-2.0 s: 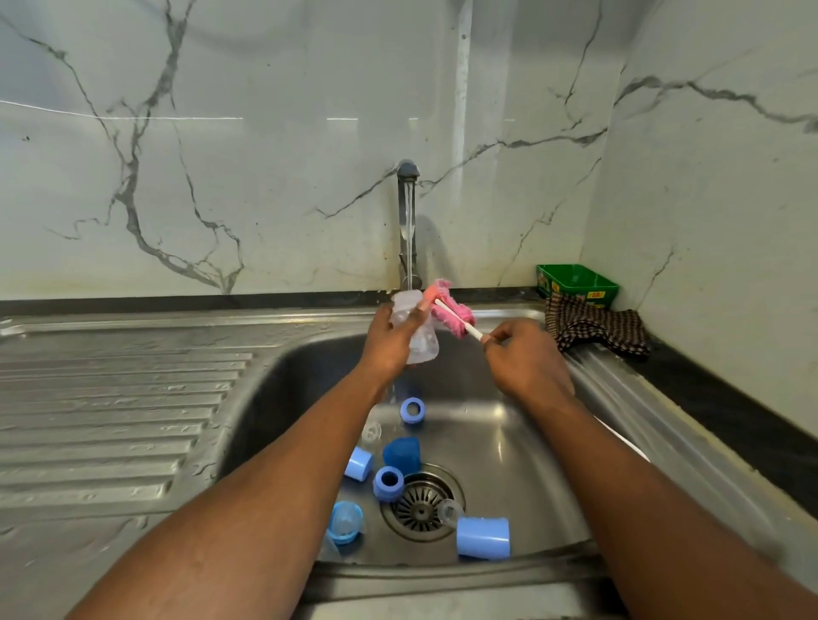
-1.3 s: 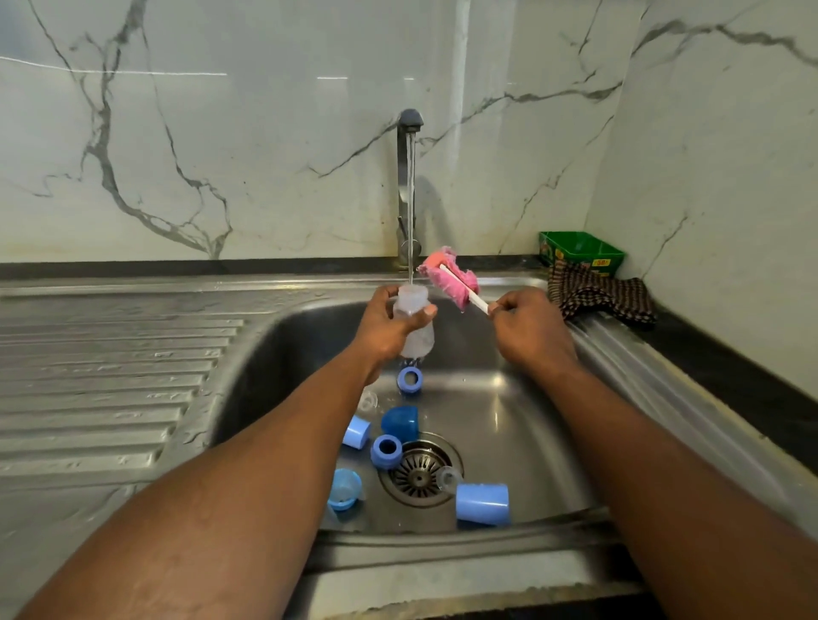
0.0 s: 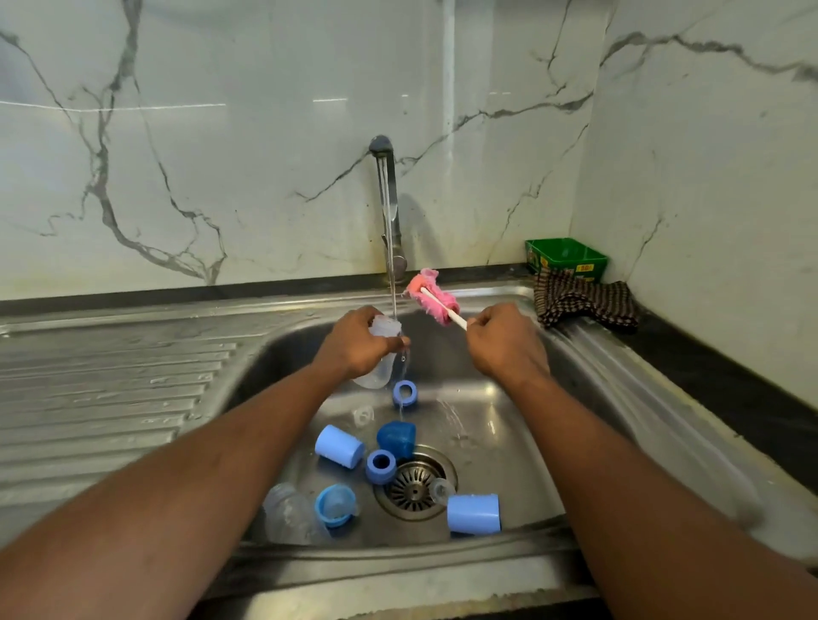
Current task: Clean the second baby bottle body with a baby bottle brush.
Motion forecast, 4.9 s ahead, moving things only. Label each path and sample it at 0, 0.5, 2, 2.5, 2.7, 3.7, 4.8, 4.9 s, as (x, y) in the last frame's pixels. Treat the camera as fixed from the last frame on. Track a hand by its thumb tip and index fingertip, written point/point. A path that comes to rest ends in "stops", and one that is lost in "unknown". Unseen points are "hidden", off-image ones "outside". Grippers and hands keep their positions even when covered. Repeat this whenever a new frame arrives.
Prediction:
clear baby bottle with cartoon print: (378, 353) (398, 288) (309, 328) (308, 338) (316, 340) (318, 339) (288, 332) (283, 332)
pink sponge bottle brush with white handle: (449, 311) (452, 307) (358, 312) (345, 338) (345, 334) (327, 374) (315, 321) (312, 317)
left hand: (408, 339)/(386, 325) (430, 278)/(400, 252) (283, 303)/(309, 300) (294, 295)/(330, 309) (317, 298)/(343, 313) (315, 311)/(340, 321) (287, 299)/(315, 303) (282, 303)/(312, 306)
right hand: (474, 319)/(474, 322) (463, 324)/(465, 334) (386, 324)/(396, 351) (345, 364)/(320, 293) (329, 344)/(325, 307) (322, 386)/(288, 344) (331, 346)/(282, 304) (326, 341)/(287, 297)

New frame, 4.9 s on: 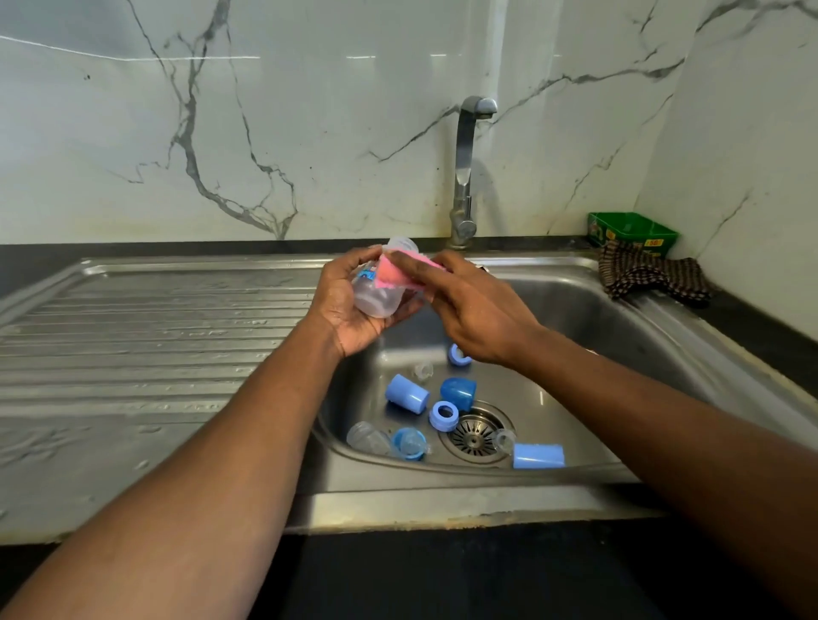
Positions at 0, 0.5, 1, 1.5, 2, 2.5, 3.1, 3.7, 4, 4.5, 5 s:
clear baby bottle with cartoon print: (382, 283) (393, 285) (399, 286) (401, 285) (400, 285) (402, 288) (402, 289) (405, 281) (411, 281) (411, 287) (402, 263)
pink sponge bottle brush with white handle: (417, 268) (424, 262) (435, 250) (411, 264) (427, 262) (421, 254) (410, 274) (429, 249) (437, 241) (408, 270) (393, 284)
left hand: (386, 254)/(407, 260) (396, 253)/(416, 259) (392, 249)/(420, 260) (399, 253)/(421, 263) (396, 260)/(419, 263) (405, 255)/(424, 265) (402, 257)/(425, 269) (411, 245)/(431, 255) (409, 241)/(433, 254) (415, 256)/(432, 268) (391, 249)/(418, 261)
right hand: (428, 292)/(395, 248) (426, 298)/(389, 258) (441, 285)/(413, 233) (414, 292)/(387, 250) (423, 282)/(405, 237) (423, 280)/(398, 233) (414, 304)/(380, 267) (433, 285)/(407, 240) (448, 271)/(416, 224) (419, 306)/(385, 276) (397, 314)/(356, 281)

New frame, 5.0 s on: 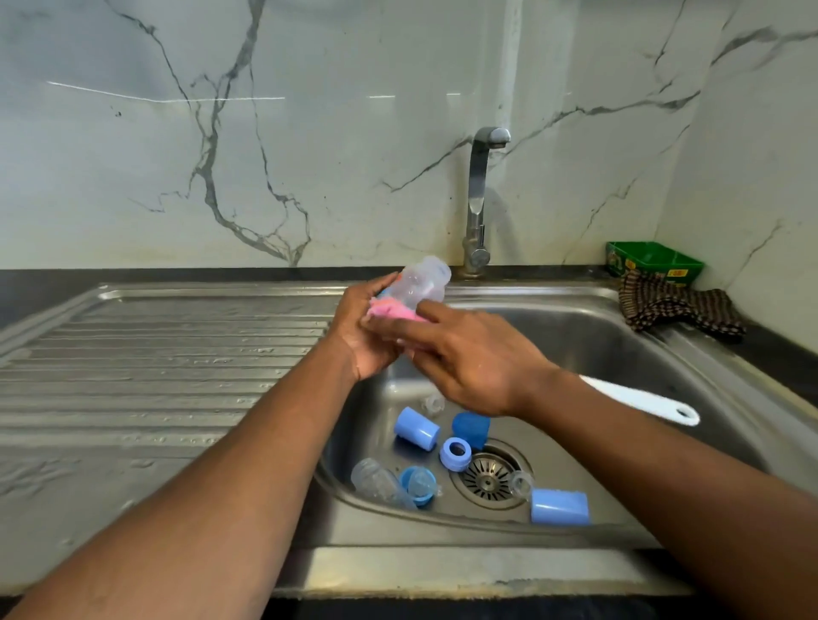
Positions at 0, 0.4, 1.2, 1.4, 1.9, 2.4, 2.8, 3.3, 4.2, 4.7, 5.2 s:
clear baby bottle with cartoon print: (413, 291) (411, 282) (415, 313) (431, 308) (425, 314) (416, 302) (409, 314) (412, 313) (418, 296) (413, 312) (412, 303)
pink sponge bottle brush with white handle: (401, 313) (407, 314) (447, 279) (421, 304) (464, 273) (460, 263) (432, 294) (404, 312) (437, 258) (440, 267) (400, 328)
left hand: (401, 277)/(429, 290) (408, 272)/(427, 279) (400, 281)/(426, 292) (416, 288)/(435, 292) (418, 284)/(437, 288) (422, 267)/(445, 276) (415, 275)/(432, 284) (401, 287)/(425, 291) (410, 260)/(432, 268) (403, 260)/(436, 281) (385, 253)/(428, 288)
right hand: (406, 346)/(364, 310) (416, 340)/(371, 306) (447, 309)/(415, 265) (421, 343)/(389, 307) (466, 304)/(441, 257) (455, 298)/(435, 248) (427, 306)/(416, 247) (401, 335)/(371, 307) (437, 284)/(408, 242) (445, 294)/(420, 252) (405, 355)/(372, 326)

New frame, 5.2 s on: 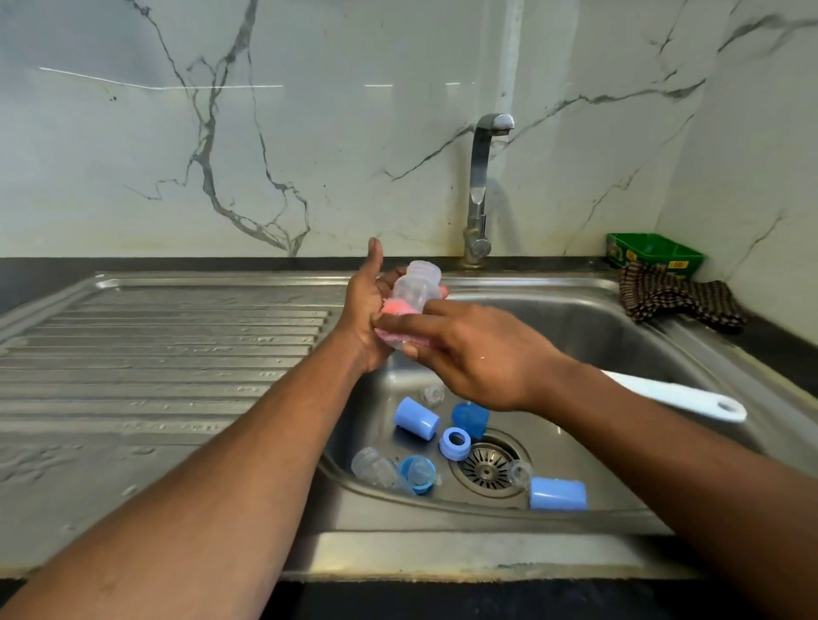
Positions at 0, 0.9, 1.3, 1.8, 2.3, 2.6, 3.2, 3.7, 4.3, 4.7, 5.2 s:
clear baby bottle with cartoon print: (413, 293) (432, 321) (422, 296) (402, 258) (406, 257) (416, 262) (392, 275) (445, 312) (421, 305) (426, 296) (427, 300)
pink sponge bottle brush with white handle: (401, 317) (430, 269) (457, 260) (469, 307) (464, 315) (464, 318) (455, 321) (486, 269) (452, 269) (485, 265) (483, 253)
left hand: (385, 242)/(428, 278) (430, 262)/(449, 281) (403, 228)/(417, 258) (349, 202)/(367, 219) (370, 204)/(373, 212) (377, 207)/(380, 223) (340, 214)/(350, 232) (447, 283)/(445, 277) (410, 251)/(444, 269) (447, 252)/(439, 268) (439, 249)/(443, 270)
right hand: (406, 344)/(372, 315) (439, 266)/(418, 243) (443, 259)/(430, 234) (442, 263)/(420, 267) (424, 254)/(419, 306) (427, 261)/(422, 290) (413, 276)/(419, 316) (455, 268)/(456, 254) (436, 263)/(429, 251) (469, 252)/(461, 249) (472, 256)/(483, 231)

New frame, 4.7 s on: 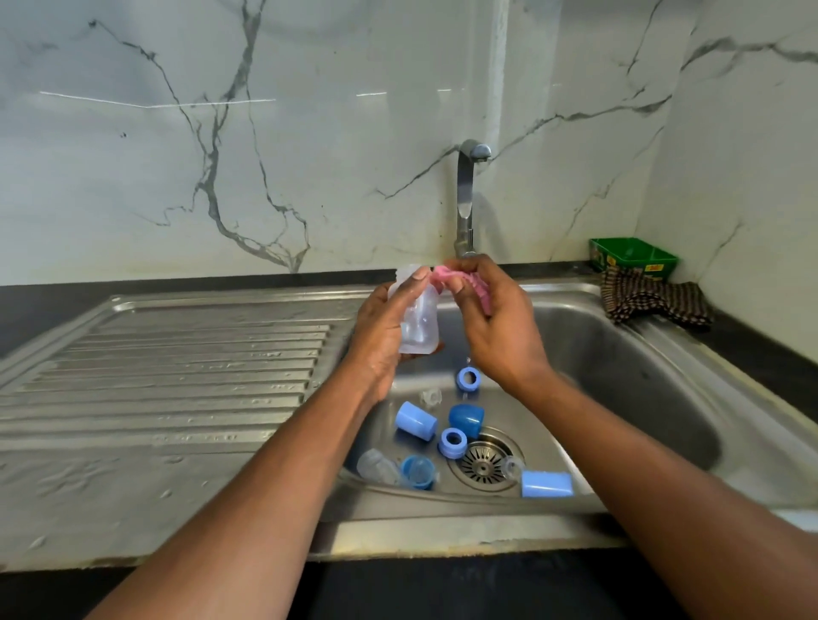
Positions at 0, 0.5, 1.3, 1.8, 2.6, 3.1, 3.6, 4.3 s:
clear baby bottle with cartoon print: (417, 312) (417, 316) (412, 314) (407, 320) (408, 313) (403, 340) (393, 346) (387, 348)
pink sponge bottle brush with white handle: (467, 284) (465, 274) (456, 265) (420, 283) (463, 279) (462, 317) (452, 334) (445, 349)
left hand: (432, 274)/(428, 285) (425, 272)/(430, 289) (433, 276)/(430, 286) (390, 269)/(430, 292) (386, 263)/(428, 292) (376, 290)/(386, 320) (388, 309)/(387, 333) (376, 315)/(376, 331)
right hand: (451, 273)/(446, 270) (455, 277)/(464, 254) (451, 271)/(449, 255) (427, 288)/(417, 265) (447, 273)/(436, 268) (447, 291)/(437, 304) (444, 329)/(439, 303) (452, 344)/(423, 334)

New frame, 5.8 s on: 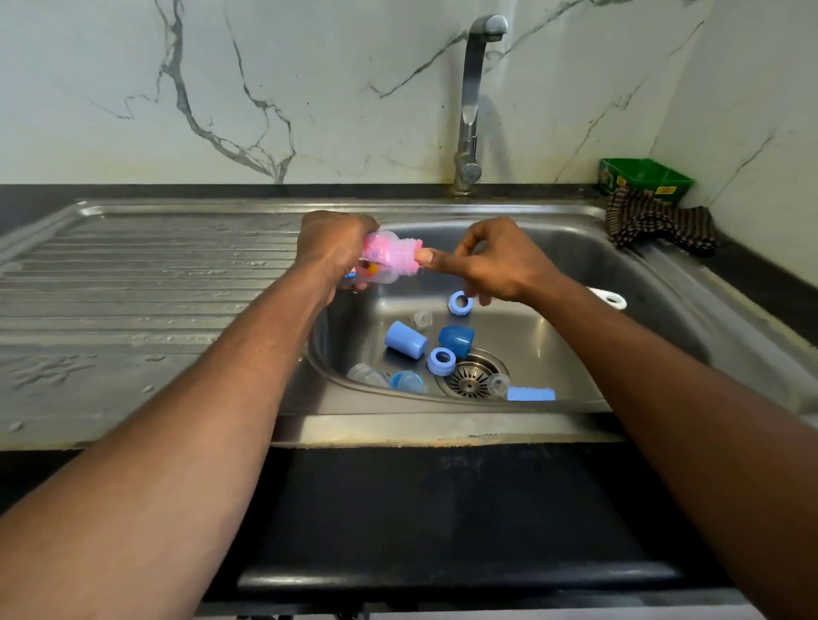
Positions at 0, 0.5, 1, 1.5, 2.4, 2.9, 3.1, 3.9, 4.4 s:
clear baby bottle with cartoon print: (383, 257) (380, 240) (392, 210) (404, 200) (368, 219) (375, 211) (376, 195) (377, 197) (379, 188)
pink sponge bottle brush with white handle: (409, 257) (408, 250) (420, 229) (432, 218) (394, 234) (403, 225) (410, 214) stops
left hand: (380, 225)/(375, 239) (371, 199)/(353, 211) (377, 214)/(369, 199) (388, 204)/(383, 184) (380, 189)/(372, 203) (389, 183)/(366, 196) (377, 180)/(362, 174) (366, 177)/(347, 178) (378, 168)/(377, 191)
right hand: (421, 252)/(455, 272) (441, 256)/(437, 277) (456, 251)/(456, 255) (453, 225)/(452, 261) (422, 247)/(428, 270) (428, 239)/(426, 260) (436, 227)/(428, 253) (430, 226)/(425, 251) (426, 218)/(427, 246)

